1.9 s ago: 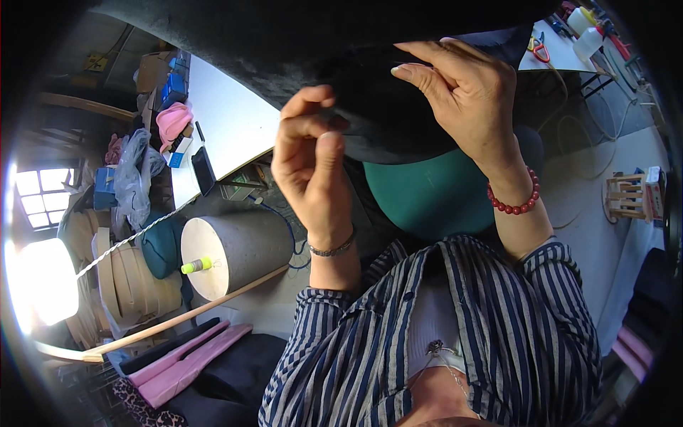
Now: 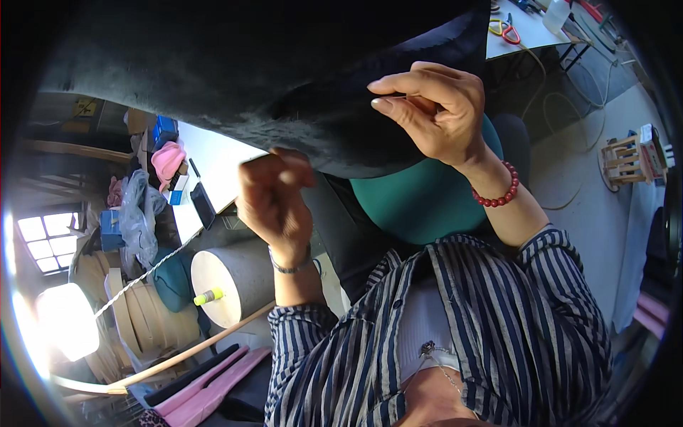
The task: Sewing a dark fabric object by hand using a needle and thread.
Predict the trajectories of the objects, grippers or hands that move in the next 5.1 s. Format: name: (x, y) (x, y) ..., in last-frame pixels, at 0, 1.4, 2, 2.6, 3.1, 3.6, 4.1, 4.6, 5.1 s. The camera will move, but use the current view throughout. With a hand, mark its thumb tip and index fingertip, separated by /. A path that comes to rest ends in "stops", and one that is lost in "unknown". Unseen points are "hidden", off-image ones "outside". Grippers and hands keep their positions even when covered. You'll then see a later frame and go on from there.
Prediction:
large black velvet cushion: (299, 75) (319, 58) (301, 55) (330, 43) (299, 79) (308, 79) (312, 74) (315, 74) (319, 71)
left hand: (288, 164)/(284, 163) (280, 102)/(160, 122) (264, 122)/(154, 143) (324, 129)/(342, 102) (322, 133)/(343, 107) (324, 125)/(343, 112) (340, 121)/(351, 119) (346, 111)/(360, 90) (361, 114)/(372, 99)
right hand: (373, 103)/(379, 90) (460, 159)/(459, 148) (394, 113)/(400, 88) (400, 95)/(405, 87) (377, 110)/(366, 99) (378, 110)/(369, 95) (380, 112)/(384, 100) (386, 131)/(380, 111) (388, 131)/(387, 106)

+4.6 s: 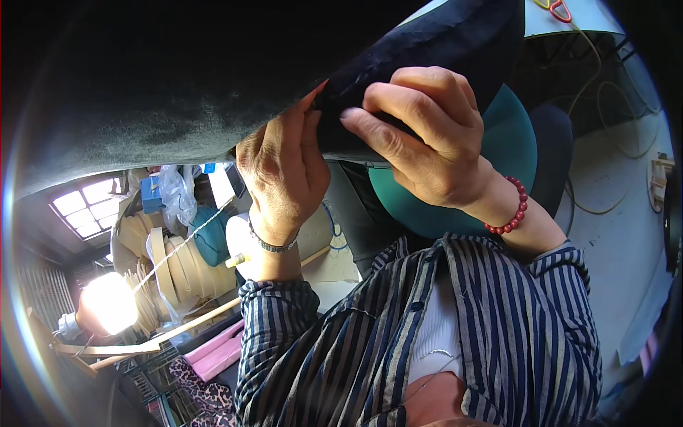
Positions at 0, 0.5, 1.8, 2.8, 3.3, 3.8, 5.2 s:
large black velvet cushion: (256, 75) (260, 70) (289, 87) (301, 72) (308, 48) (293, 76) (313, 96)
left hand: (310, 107)/(323, 79) (328, 109)/(336, 91) (371, 165)/(348, 126) (369, 156)/(351, 103) (373, 167)/(346, 150) (322, 156)/(216, 175) (308, 143)/(296, 133)
right hand: (365, 128)/(344, 108) (365, 129)/(353, 100) (404, 91)/(422, 76) (403, 109)/(403, 75) (424, 99)/(422, 60) (383, 116)/(393, 83) (312, 120)/(304, 113)

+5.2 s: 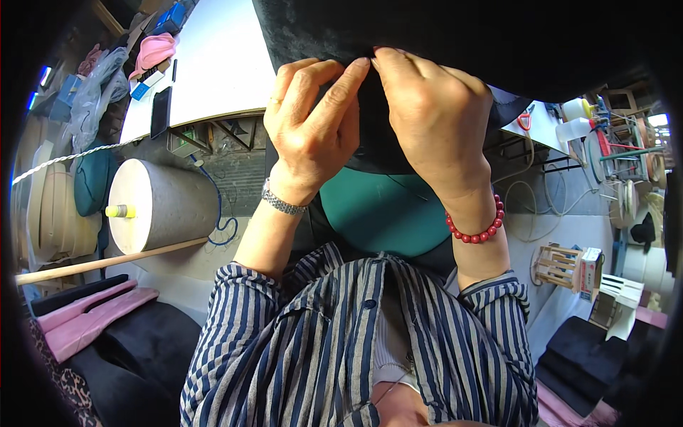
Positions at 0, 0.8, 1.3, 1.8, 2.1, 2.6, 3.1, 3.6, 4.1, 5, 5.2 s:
large black velvet cushion: (411, 48) (396, 38) (386, 35) (389, 38) (388, 37) (387, 32) (368, 29) (383, 27) (393, 23) (387, 107) (387, 108)
left hand: (342, 83)/(365, 61) (324, 77)/(349, 50) (329, 67)/(346, 50) (328, 77)/(216, 12) (354, 44)/outside (346, 30)/outside (323, 70)/outside (355, 48)/outside (360, 26)/outside (348, 22)/outside (347, 21)/outside
right hand: (383, 64)/(386, 53) (374, 59)/(372, 45) (371, 57)/(366, 42) (367, 57)/(367, 44) (365, 56)/(367, 44) (366, 41)/(369, 39) (354, 45)/(357, 40) (381, 62)/(367, 48) (389, 71)/(367, 51) (411, 188)/(413, 181) (415, 187)/(416, 186)

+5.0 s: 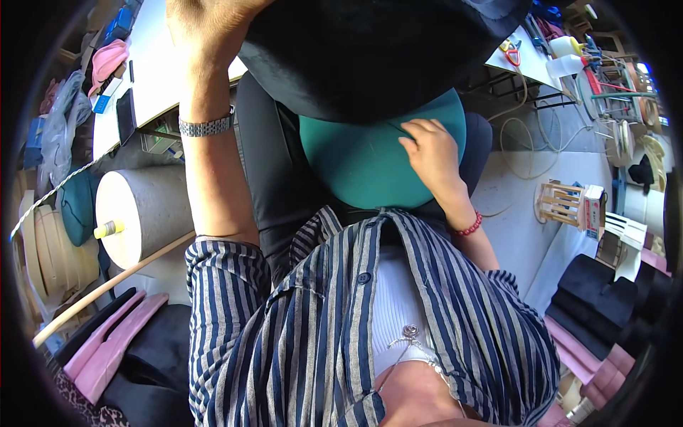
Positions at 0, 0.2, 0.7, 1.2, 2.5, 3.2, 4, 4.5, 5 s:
large black velvet cushion: (368, 48) (368, 49) (369, 64) (360, 68) (360, 42) outside outside outside outside
sewing needle with dark thread: hidden hidden (435, 139) (435, 164) (546, 220) (529, 170) outside outside outside
right hand: (405, 138)/(407, 129) (409, 135)/(410, 134) (440, 151)/(438, 145) (444, 175)/(438, 174) (556, 221)/(554, 224) (542, 62)/(537, 62) outside outside unknown

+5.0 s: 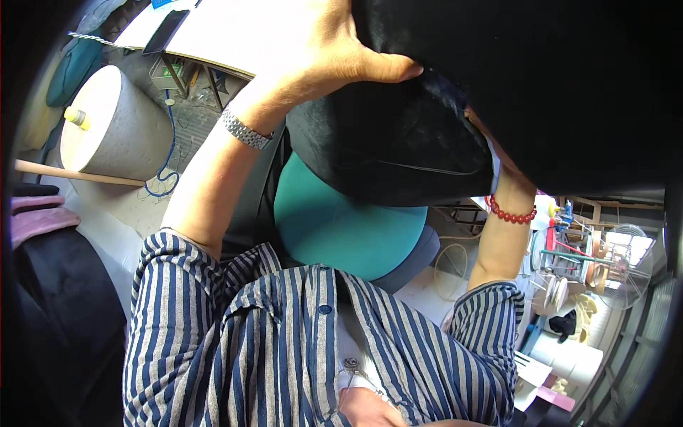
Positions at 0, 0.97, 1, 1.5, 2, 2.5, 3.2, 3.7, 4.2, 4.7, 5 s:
large black velvet cushion: (459, 80) (460, 89) (457, 87) (464, 86) (470, 92) (472, 94) (462, 94) (461, 96) (463, 92) (442, 85) (456, 90)
sewing needle with dark thread: (446, 108) (411, 78) (407, 77) (423, 83) (422, 90) (419, 91) (418, 88) (417, 86) (423, 88) (405, 82) (413, 86)
left hand: (426, 66)/outside (410, 147)/(437, 94) (408, 147)/(435, 92) (410, 146)/(428, 90) (411, 143)/(430, 93) (452, 84)/outside (416, 74)/outside (392, 108)/outside (422, 65)/outside unknown

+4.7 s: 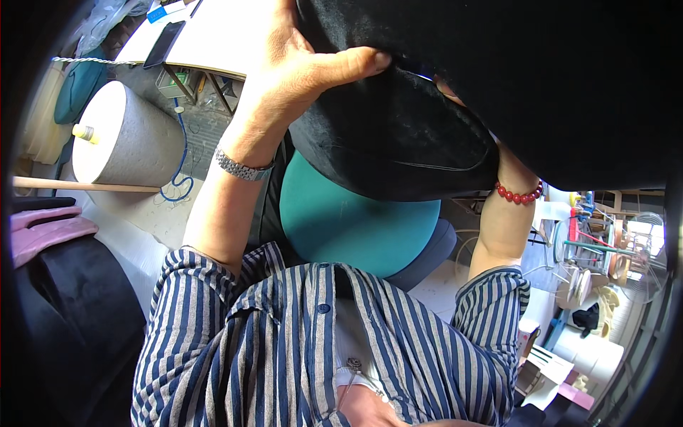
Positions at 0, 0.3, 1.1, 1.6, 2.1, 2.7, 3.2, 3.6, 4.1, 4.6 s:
large black velvet cushion: (459, 78) (470, 84) (473, 88) (477, 92) (477, 87) (474, 86) (473, 83) (475, 85) (472, 83) (468, 79)
sewing needle with dark thread: (420, 76) (428, 81) (433, 89) (430, 89) (432, 86) (437, 89) (431, 83) (429, 82) stops
right hand: (505, 77)/(509, 62) (480, 119)/(487, 102) (485, 117)/(493, 99) (489, 122)/(497, 105) (491, 121)/(499, 104) (488, 109)/(496, 92) (492, 119)/(501, 102) (493, 127)/(503, 110) (477, 75)/(483, 56) (486, 90)/(494, 72)

